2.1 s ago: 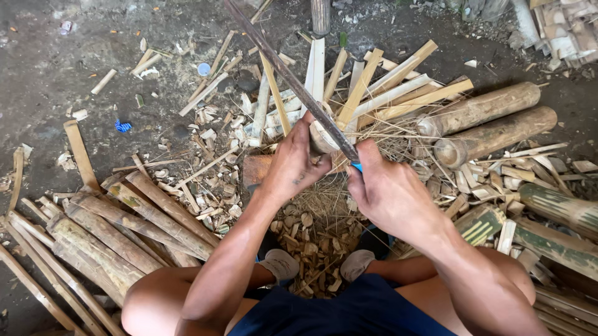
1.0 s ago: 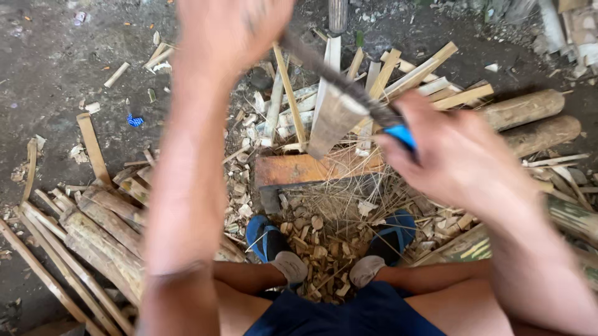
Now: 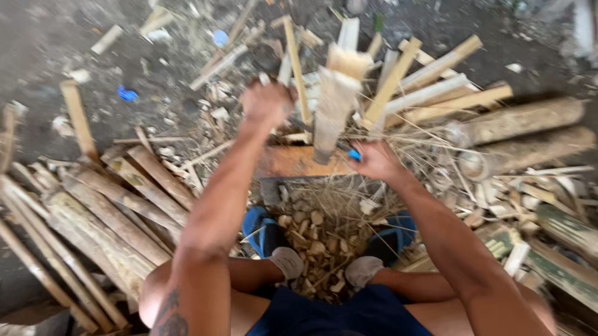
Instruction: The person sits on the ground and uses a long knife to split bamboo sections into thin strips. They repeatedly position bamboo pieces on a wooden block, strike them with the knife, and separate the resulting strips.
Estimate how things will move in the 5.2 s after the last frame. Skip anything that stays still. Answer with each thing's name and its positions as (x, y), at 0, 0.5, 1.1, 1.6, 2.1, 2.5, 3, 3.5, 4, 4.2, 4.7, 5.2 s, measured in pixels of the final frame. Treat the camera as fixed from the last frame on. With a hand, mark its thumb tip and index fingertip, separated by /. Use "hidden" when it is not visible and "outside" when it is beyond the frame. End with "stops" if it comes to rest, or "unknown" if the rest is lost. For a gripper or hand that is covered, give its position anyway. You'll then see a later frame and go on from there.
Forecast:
long knife with blue handle: (308, 131) (310, 157) (320, 170) (297, 182) (293, 183) (314, 154) (311, 120) (311, 174) (325, 179) (311, 163) (309, 168) (287, 165)
wide bamboo slat: (334, 112) (359, 111) (343, 72) (230, 138) (218, 127) (284, 90) (258, 122) (260, 115) (277, 145) (289, 153) (283, 154) (278, 154)
narrow bamboo strip: (349, 65) (395, 50) (364, 70) (248, 125) (298, 104) (310, 84) (339, 106) stops
left hand: (295, 92)/(280, 117) (302, 112)/(295, 121) (326, 84)/(303, 51) (198, 107)/(202, 101) (190, 98)/(183, 85) (291, 94)/(252, 69) (273, 116)/(233, 86) (271, 114)/(233, 77) (263, 115)/(255, 106) (291, 135)/(279, 129) (272, 128)/(266, 126) (253, 130)/(245, 126)
right hand: (350, 171)/(349, 154) (341, 180)/(342, 174) (330, 196)/(336, 188) (299, 227)/(305, 224) (289, 228)/(292, 223) (317, 182)/(320, 167) (325, 175)/(325, 170) (332, 208)/(335, 204) (340, 220)/(343, 223) (340, 217)/(330, 221) (333, 212)/(329, 219) (309, 216)/(305, 219)

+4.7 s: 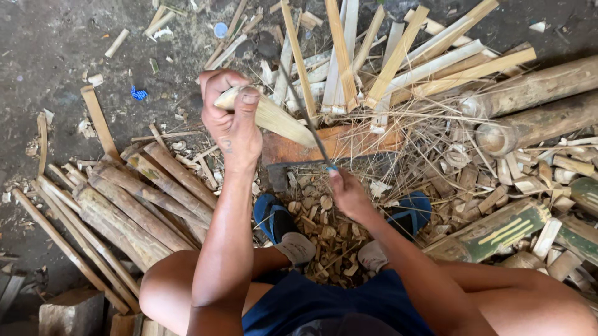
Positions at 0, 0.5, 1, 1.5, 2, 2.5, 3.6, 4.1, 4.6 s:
long knife with blue handle: (311, 128) (287, 126) (297, 116) (314, 141) (292, 116) (325, 143) (302, 144) (293, 128) (302, 123)
wide bamboo slat: (271, 114) (265, 115) (271, 107) (270, 109) (263, 100) (228, 65) (248, 119) (258, 116) (260, 98)
left hand: (255, 86)/(250, 84) (233, 90)/(226, 86) (279, 100)/(254, 74) (282, 95)/(249, 88) (249, 69)/(211, 68) (277, 102)/(247, 89) (226, 95)/(233, 88) (245, 98)/(249, 93) (286, 96)/(244, 63)
right hand: (337, 173)/(334, 179) (312, 178)/(309, 181) (333, 180)/(326, 191) (332, 176)/(331, 192) (312, 164)/(308, 172) (343, 179)/(341, 194) (313, 176)/(311, 174) (326, 185)/(325, 196) (331, 172)/(329, 187)

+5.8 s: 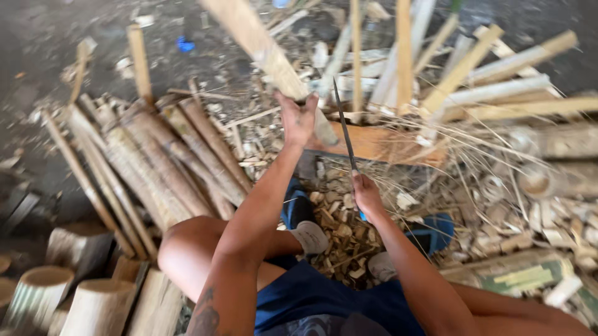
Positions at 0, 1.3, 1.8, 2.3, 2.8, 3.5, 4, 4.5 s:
long knife with blue handle: (347, 138) (490, 136) outside outside (571, 233) outside (493, 118) (434, 98)
thick hollow bamboo tube: (562, 180) (562, 180) (562, 180) outside outside outside (584, 78) (442, 57)
left hand: (310, 99)/(284, 89) (446, 157)/(450, 147) (573, 191)/(573, 187) (575, 194)/(563, 186) (544, 218)/(548, 202) (570, 218)/(566, 161) (486, 130)/(481, 33) (413, 121)/(385, 43)
right hand: (352, 173)/(348, 185) (455, 179)/(453, 180) (565, 203)/(564, 206) (559, 231)/(553, 231) (532, 227)/(530, 233) outside (473, 120)/(481, 107) (409, 112)/(413, 102)

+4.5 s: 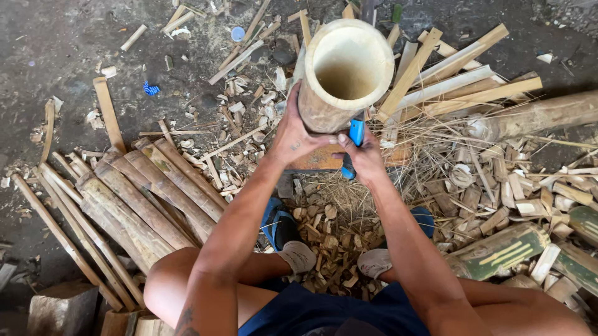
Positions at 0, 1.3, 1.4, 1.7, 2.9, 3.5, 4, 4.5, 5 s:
long knife with blue handle: (358, 119) (368, 80) (363, 72) (476, 108) (307, 71) (318, 85) (379, 68) (356, 90) (336, 77)
thick hollow bamboo tube: (336, 86) (336, 94) (340, 93) (345, 92) (294, 81) (310, 91) (371, 83) (351, 100) (333, 87)
left hand: (340, 142)/(299, 78) (334, 126)/(314, 63) (337, 124)/(316, 62) (341, 125)/(320, 62) (315, 108)/(264, 64) (325, 124)/(284, 77) (366, 105)/(353, 54) (334, 56)/(339, 55) (299, 57)/(305, 53)
right hand: (339, 135)/(341, 125) (367, 150)/(376, 130) (378, 150)/(385, 131) (379, 139)/(386, 133) (327, 114)/(329, 110) (325, 135)/(327, 133) (380, 134)/(383, 146) (383, 140)/(381, 144) (379, 108)/(379, 104)

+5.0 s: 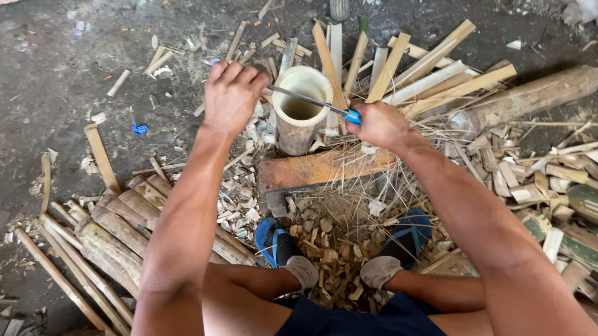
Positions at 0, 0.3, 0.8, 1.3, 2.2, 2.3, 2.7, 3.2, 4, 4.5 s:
long knife with blue handle: (304, 98) (298, 77) (286, 79) (338, 114) (422, 106) (308, 114) (312, 103) (302, 122) (297, 118) (322, 120)
thick hollow bamboo tube: (299, 112) (295, 96) (286, 107) (297, 118) (301, 129) (304, 125) (311, 125) (295, 130) (296, 133) (302, 134)
left hand: (262, 85)/(267, 80) (262, 73)/(257, 64) (236, 72)/(220, 39) (320, 138)/(265, 102) (310, 157)/(276, 100) (311, 155)/(278, 101) (313, 161)/(282, 103) (258, 114)/(260, 102) (307, 158)/(255, 129) (306, 167)/(275, 110)
right hand: (354, 123)/(354, 118) (351, 99)/(352, 96) (322, 129)/(325, 127) (344, 193)/(349, 177) (360, 182)/(357, 178) (341, 172)/(342, 170) (329, 178)/(339, 185) (349, 162)/(352, 163) (319, 177)/(324, 176) (355, 199)/(358, 172)

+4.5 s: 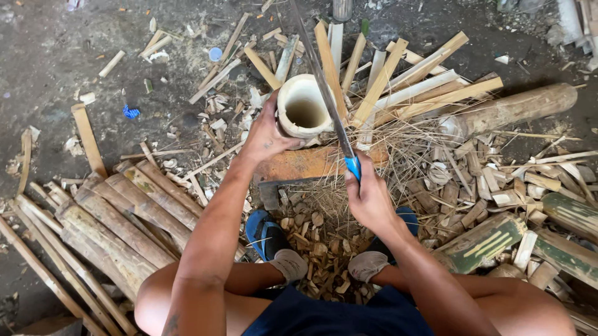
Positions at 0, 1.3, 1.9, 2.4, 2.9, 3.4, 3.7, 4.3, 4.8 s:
long knife with blue handle: (327, 95) (316, 94) (314, 104) (329, 79) (329, 78) (325, 85) (327, 90) (311, 92) (325, 71)
thick hollow bamboo tube: (305, 112) (318, 106) (305, 104) (326, 96) (315, 85) (310, 106) (309, 105) (308, 105) (322, 89)
left hand: (306, 144)/(280, 86) (323, 138)/(288, 85) (303, 143)/(282, 83) (323, 129)/(300, 75) (338, 109)/(284, 81) (320, 141)/(280, 76) (314, 135)/(281, 81) (315, 139)/(279, 83) (334, 115)/(286, 74)
right hand: (352, 172)/(356, 148) (340, 170)/(350, 152) (342, 156)/(342, 158) (361, 138)/(358, 141) (345, 140)/(351, 137) (348, 155)/(353, 148) (352, 162)/(355, 147) (327, 160)/(339, 167) (356, 127)/(357, 126)

